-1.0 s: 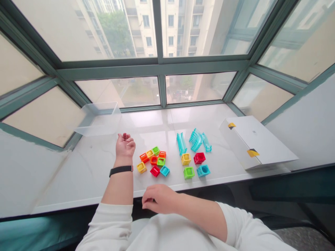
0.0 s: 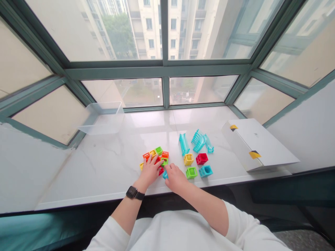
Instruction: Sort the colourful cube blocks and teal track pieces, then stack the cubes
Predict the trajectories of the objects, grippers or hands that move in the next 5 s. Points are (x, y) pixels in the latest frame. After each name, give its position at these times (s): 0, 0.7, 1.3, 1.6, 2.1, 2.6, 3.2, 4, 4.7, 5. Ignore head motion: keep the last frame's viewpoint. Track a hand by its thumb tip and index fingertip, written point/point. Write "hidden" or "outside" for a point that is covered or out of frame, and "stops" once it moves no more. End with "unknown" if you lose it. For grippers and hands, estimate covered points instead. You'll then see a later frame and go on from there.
teal cube block: (165, 174) (179, 169) (179, 169) (179, 170) (181, 168) (194, 167) (219, 165) (215, 167) (210, 167) (209, 168)
left hand: (159, 168)/(164, 161) (175, 177)/(172, 163) (175, 169)/(175, 164) (176, 169)/(175, 163) (176, 168)/(175, 160) (190, 168)/(191, 161) (204, 175)/(205, 161) (205, 175)/(205, 165) stops
right hand: (169, 179)/(165, 169) (183, 174)/(187, 154) (183, 176)/(182, 163) (182, 177)/(182, 164) (184, 174)/(184, 161) (192, 175)/(194, 157) (217, 170)/(220, 156) (215, 172)/(215, 159) (212, 173)/(208, 160) (211, 173)/(207, 160)

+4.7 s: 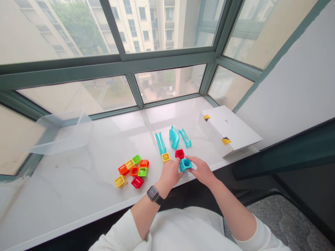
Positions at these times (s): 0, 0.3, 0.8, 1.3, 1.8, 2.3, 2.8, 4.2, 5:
red cube block: (138, 182) (138, 182) (138, 182) (138, 182) (138, 182) (136, 182) (132, 190) (140, 187) (148, 184)
left hand: (183, 173)/(181, 164) (183, 173)/(181, 164) (183, 172)/(181, 165) (179, 172)/(178, 161) (120, 188)/(119, 184) (139, 185)/(137, 178) (135, 192)/(133, 186) (136, 187)/(140, 182) (147, 196)/(143, 190)
right hand: (189, 169)/(184, 157) (188, 169)/(183, 157) (188, 169)/(183, 157) (188, 169)/(183, 158) (188, 165)/(187, 154) (139, 187)/(136, 174) (134, 187)/(135, 175) (148, 191)/(140, 180) (152, 184)/(147, 177)

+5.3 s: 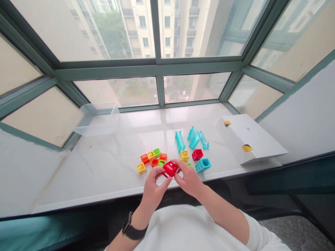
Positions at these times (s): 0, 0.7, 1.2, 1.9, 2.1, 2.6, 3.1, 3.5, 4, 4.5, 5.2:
red cube block: (171, 169) (177, 166) (208, 150) (212, 147) (208, 147) (202, 148) (201, 149) stops
left hand: (170, 177)/(165, 172) (176, 174)/(173, 165) (186, 160)/(186, 154) (196, 157)/(196, 148) (197, 157)/(196, 148) (198, 157)/(195, 150) (198, 157)/(196, 150) (198, 156)/(195, 151) (198, 156)/(195, 151) (197, 156)/(196, 151) (144, 160)/(143, 157)
right hand: (175, 173)/(170, 162) (181, 171)/(179, 156) (211, 155)/(211, 144) (216, 151)/(215, 144) (211, 151)/(209, 143) (206, 151)/(204, 144) (205, 152)/(202, 144) (204, 153)/(201, 145) (204, 153)/(201, 145) (204, 153)/(201, 145) (209, 149)/(207, 143)

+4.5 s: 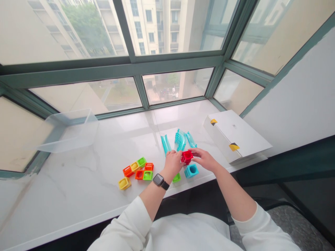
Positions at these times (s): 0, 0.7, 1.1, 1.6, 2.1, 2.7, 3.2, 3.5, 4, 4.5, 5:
yellow cube block: (125, 183) (125, 183) (125, 183) (127, 183) (129, 189) (142, 190) (153, 190) (156, 187) (155, 192) (156, 192) (158, 189)
left hand: (185, 162)/(183, 156) (125, 177)/(125, 172) (121, 189)/(119, 181) (125, 188)/(126, 176) (125, 195)/(129, 178) (139, 190)/(141, 184) (149, 189)/(153, 185) (151, 192)/(155, 188) (156, 195)/(151, 201) (156, 196)/(153, 201) (152, 193)/(157, 193)
right hand: (191, 159)/(188, 150) (196, 154)/(193, 147) (197, 157)/(194, 149) (179, 178)/(172, 175) (170, 190)/(162, 192) (165, 196)/(158, 192) (162, 198)/(158, 182) (162, 195)/(160, 183) (158, 202)/(161, 192) (158, 203)/(161, 192) (164, 196)/(161, 183)

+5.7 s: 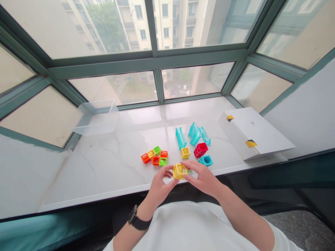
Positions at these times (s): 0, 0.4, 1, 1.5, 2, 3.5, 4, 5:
yellow cube block: (180, 171) (187, 167) (199, 148) (188, 148) (186, 149) stops
left hand: (177, 179)/(174, 168) (185, 175)/(183, 164) (184, 155)/(181, 147) (186, 156)/(184, 147) (187, 156)/(185, 148) (185, 157)/(185, 150) (186, 156)/(185, 149) (144, 168)/(142, 162)
right hand: (185, 175)/(180, 163) (193, 173)/(187, 161) (205, 153)/(200, 143) (195, 151)/(189, 143) (191, 152)/(186, 148) (188, 153)/(187, 151) (188, 153)/(187, 150) (174, 166)/(168, 159)

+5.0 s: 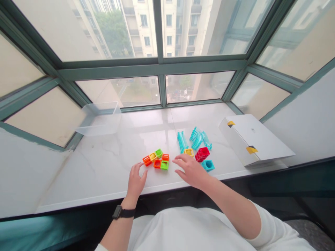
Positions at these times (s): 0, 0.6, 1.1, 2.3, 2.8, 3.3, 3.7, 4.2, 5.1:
orange cube block: (147, 160) (149, 165) (149, 173) (175, 175) (172, 177) (175, 178) (180, 176) (197, 168) (216, 159)
left hand: (145, 170)/(144, 164) (148, 168)/(150, 161) (147, 176)/(148, 166) (170, 171)/(177, 170) (169, 176)/(172, 171) (172, 177)/(172, 171) (177, 178)/(175, 172) (173, 173)/(172, 171) (177, 172)/(173, 170)
right hand: (177, 169)/(171, 162) (158, 177)/(156, 161) (159, 177)/(156, 163) (182, 181)/(177, 175) (178, 184)/(178, 168) (179, 184)/(176, 170) (179, 184)/(178, 166) unknown

